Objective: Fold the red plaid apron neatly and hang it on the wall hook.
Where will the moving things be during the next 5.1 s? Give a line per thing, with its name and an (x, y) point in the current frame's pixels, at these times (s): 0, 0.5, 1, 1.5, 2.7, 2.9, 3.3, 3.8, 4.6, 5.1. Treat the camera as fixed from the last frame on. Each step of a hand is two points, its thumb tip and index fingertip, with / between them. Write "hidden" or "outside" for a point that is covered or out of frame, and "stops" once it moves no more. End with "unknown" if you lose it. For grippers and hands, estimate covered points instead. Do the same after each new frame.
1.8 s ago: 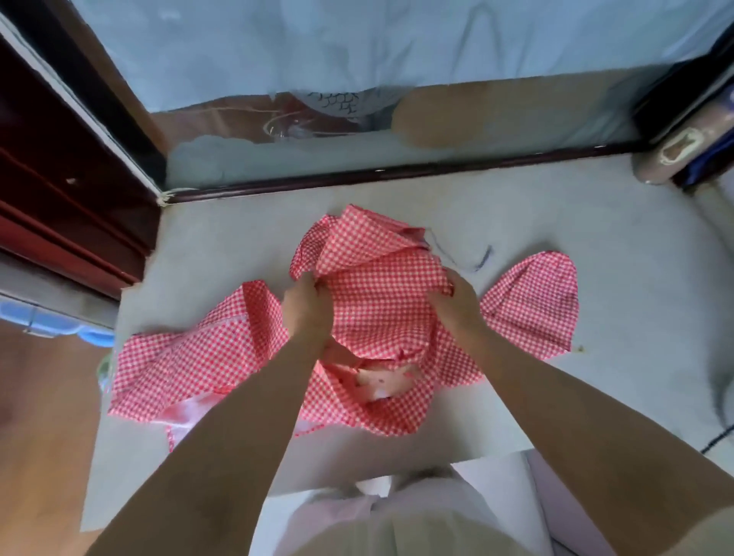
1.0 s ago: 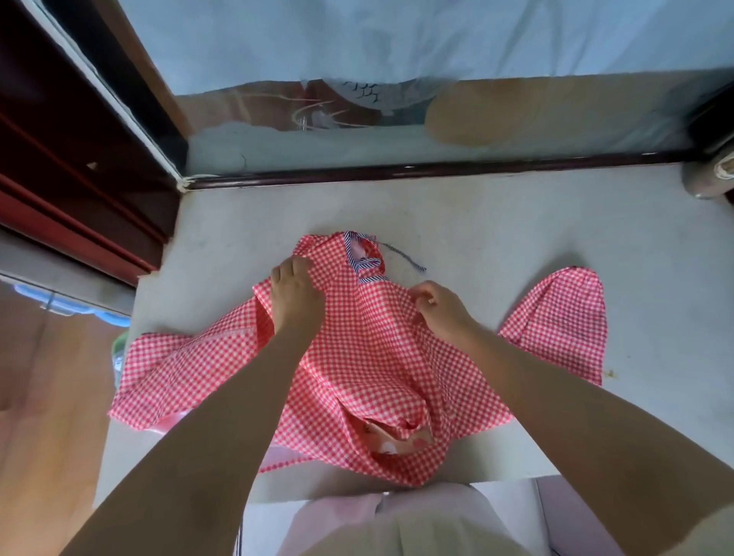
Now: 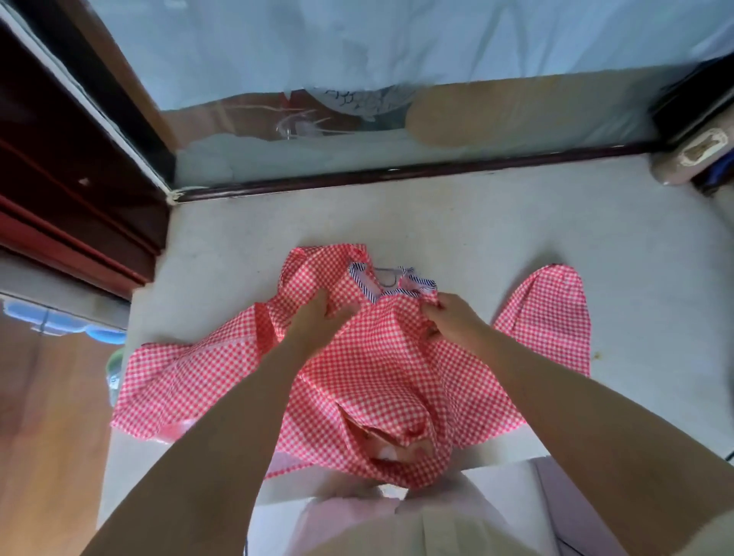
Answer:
red plaid apron: (373, 367) (414, 488) outside outside outside outside outside outside outside outside
left hand: (357, 307)/(335, 297) (409, 518)/(398, 496) outside outside outside outside outside outside outside outside
right hand: (421, 303)/(420, 308) (507, 520)/(496, 488) outside outside outside outside outside outside outside outside

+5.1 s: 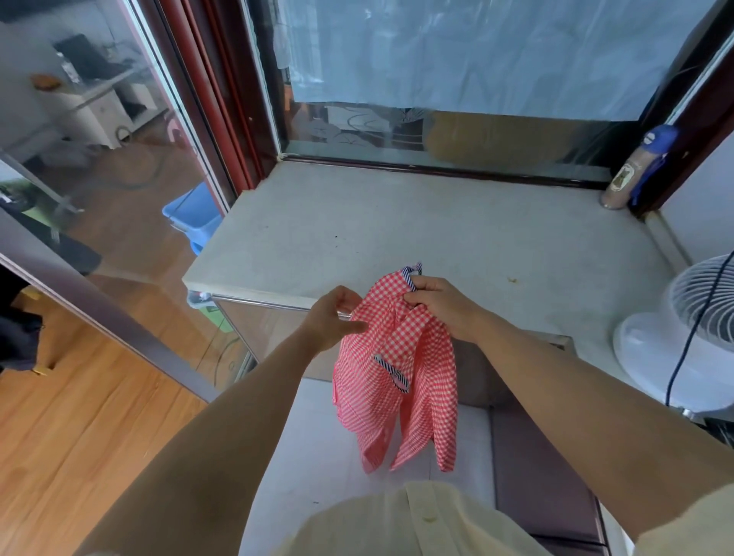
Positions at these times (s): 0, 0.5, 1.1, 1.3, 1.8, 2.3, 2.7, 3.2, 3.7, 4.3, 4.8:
red plaid apron: (396, 367) (407, 370) (406, 376) (406, 374) (384, 395) (376, 404) (376, 369) (385, 457) (372, 427) (374, 389) (395, 395)
left hand: (365, 330)/(359, 312) (349, 302)/(353, 306) (378, 320)/(378, 319) (367, 305)/(376, 312) (338, 338)/(325, 334) (319, 349)/(316, 348) (272, 260)/(282, 254) (299, 350)/(317, 362) (364, 336)/(365, 345) (338, 317)/(342, 323) (351, 336)/(344, 348)
right hand: (404, 298)/(389, 291) (410, 302)/(408, 304) (403, 297)/(393, 300) (406, 298)/(395, 290) (442, 362)/(443, 346) (439, 361)/(444, 371) (458, 234)/(458, 262) (438, 371)/(417, 382) (363, 331)/(357, 291) (388, 318)/(383, 318) (404, 319)/(396, 323)

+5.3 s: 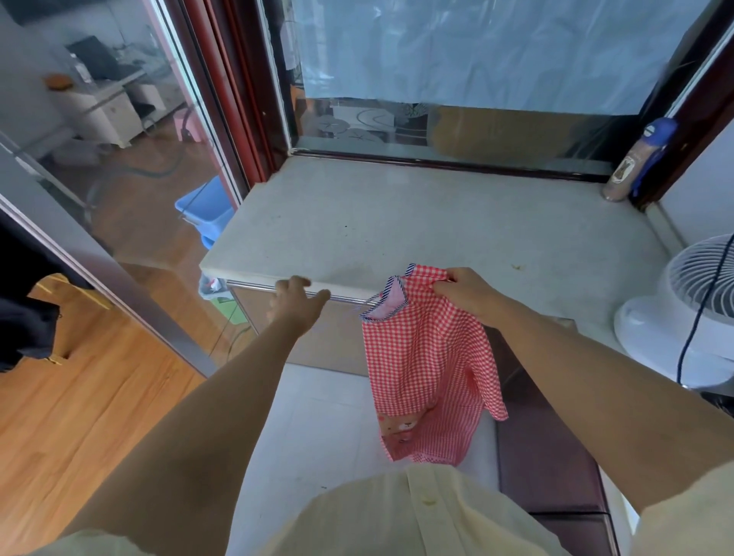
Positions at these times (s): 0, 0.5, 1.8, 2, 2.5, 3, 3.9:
red plaid apron: (427, 361) (421, 361) (396, 358) (390, 357) (368, 368) (383, 366) (401, 361)
left hand: (326, 293)/(310, 288) (370, 304)/(346, 320) (381, 291)/(376, 290) (380, 294)/(377, 289) (378, 298)/(374, 292) (376, 272)/(378, 283) (391, 280)/(384, 283)
right hand: (432, 288)/(424, 293) (434, 284)/(427, 292) (411, 282)/(411, 281) (399, 280)/(396, 282) (386, 288)/(384, 285) (380, 287)/(378, 278) (383, 276)/(385, 264)

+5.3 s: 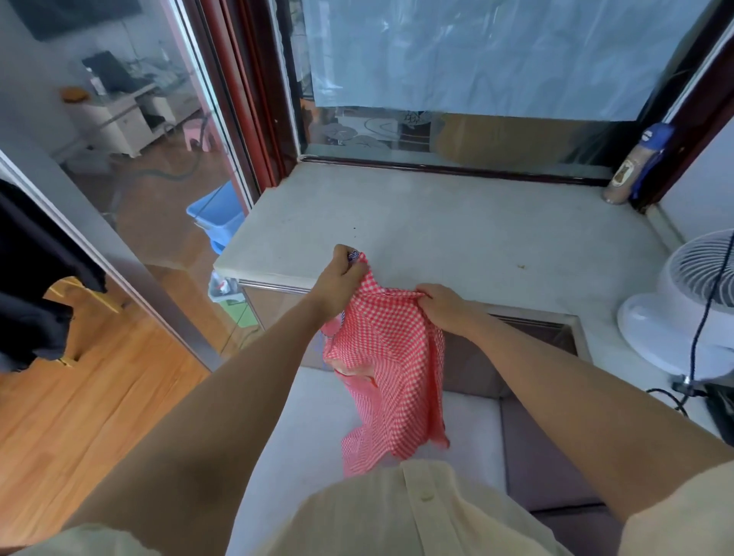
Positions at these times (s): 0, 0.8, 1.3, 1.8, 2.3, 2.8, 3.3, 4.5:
red plaid apron: (388, 361) (424, 344) (441, 323) (406, 311) (370, 323) (367, 336) (390, 352) (362, 361)
left hand: (367, 266)/(357, 262) (381, 277)/(389, 204) (438, 250)/(441, 255) (411, 232)/(412, 241) (371, 246)/(380, 255) (340, 260)/(319, 238) (346, 303)/(347, 307) (357, 287)/(367, 290)
right hand: (417, 294)/(413, 306) (434, 267)/(435, 275) (450, 270)/(457, 236) (426, 310)/(418, 305) (379, 343)/(383, 314) (402, 328)/(386, 325) (415, 308)/(406, 302) (388, 305)/(389, 315)

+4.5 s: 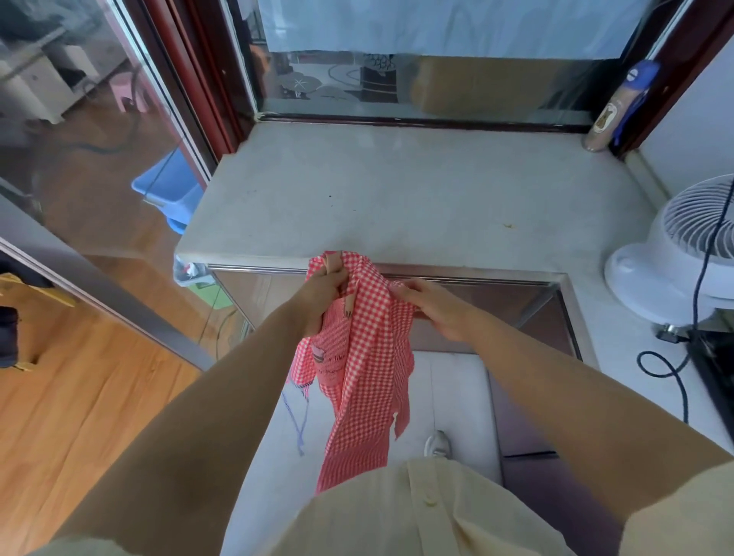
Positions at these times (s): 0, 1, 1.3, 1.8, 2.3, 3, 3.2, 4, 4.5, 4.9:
red plaid apron: (361, 350) (357, 298) (366, 273) (408, 204) (382, 165) (354, 154) (367, 169) (367, 171) (362, 168) (361, 175)
left hand: (348, 269)/(358, 271) (322, 226)/(322, 247) (333, 189)/(346, 197) (348, 143)/(358, 145) (334, 108)/(341, 108) (323, 117)/(308, 114) (358, 145)/(359, 150) (406, 205)/(410, 190) (419, 187)/(442, 177) (419, 205)/(453, 193)
right hand: (385, 288)/(385, 297) (401, 250)/(398, 247) (380, 254)/(381, 252) (436, 163)/(432, 167) (408, 122)/(409, 131) (385, 124)/(383, 127) (388, 135)/(391, 134) (456, 190)/(451, 199) (439, 209)/(436, 217) (473, 230)/(478, 233)

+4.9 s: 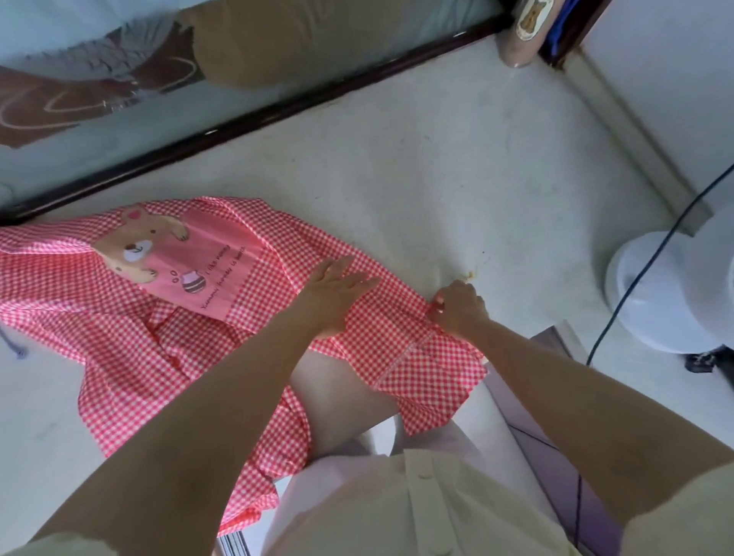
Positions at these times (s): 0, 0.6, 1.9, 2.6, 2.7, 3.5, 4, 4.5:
red plaid apron: (218, 315) (241, 306) (207, 355) (191, 369) (185, 372) (219, 341) (226, 348) (223, 346)
left hand: (338, 316)/(377, 273) (362, 276)/(366, 271) (234, 387)/(224, 354) (253, 326)/(259, 328) (247, 337)/(254, 336) (283, 308)/(277, 305) (308, 333)/(289, 326) (260, 307)/(257, 302)
right hand: (428, 311)/(433, 301) (443, 200)/(435, 194) (344, 279)/(352, 269) (312, 311)/(306, 311) (295, 325)/(309, 319) (427, 315)/(438, 312) (390, 319)/(398, 312) (353, 252)/(345, 234)

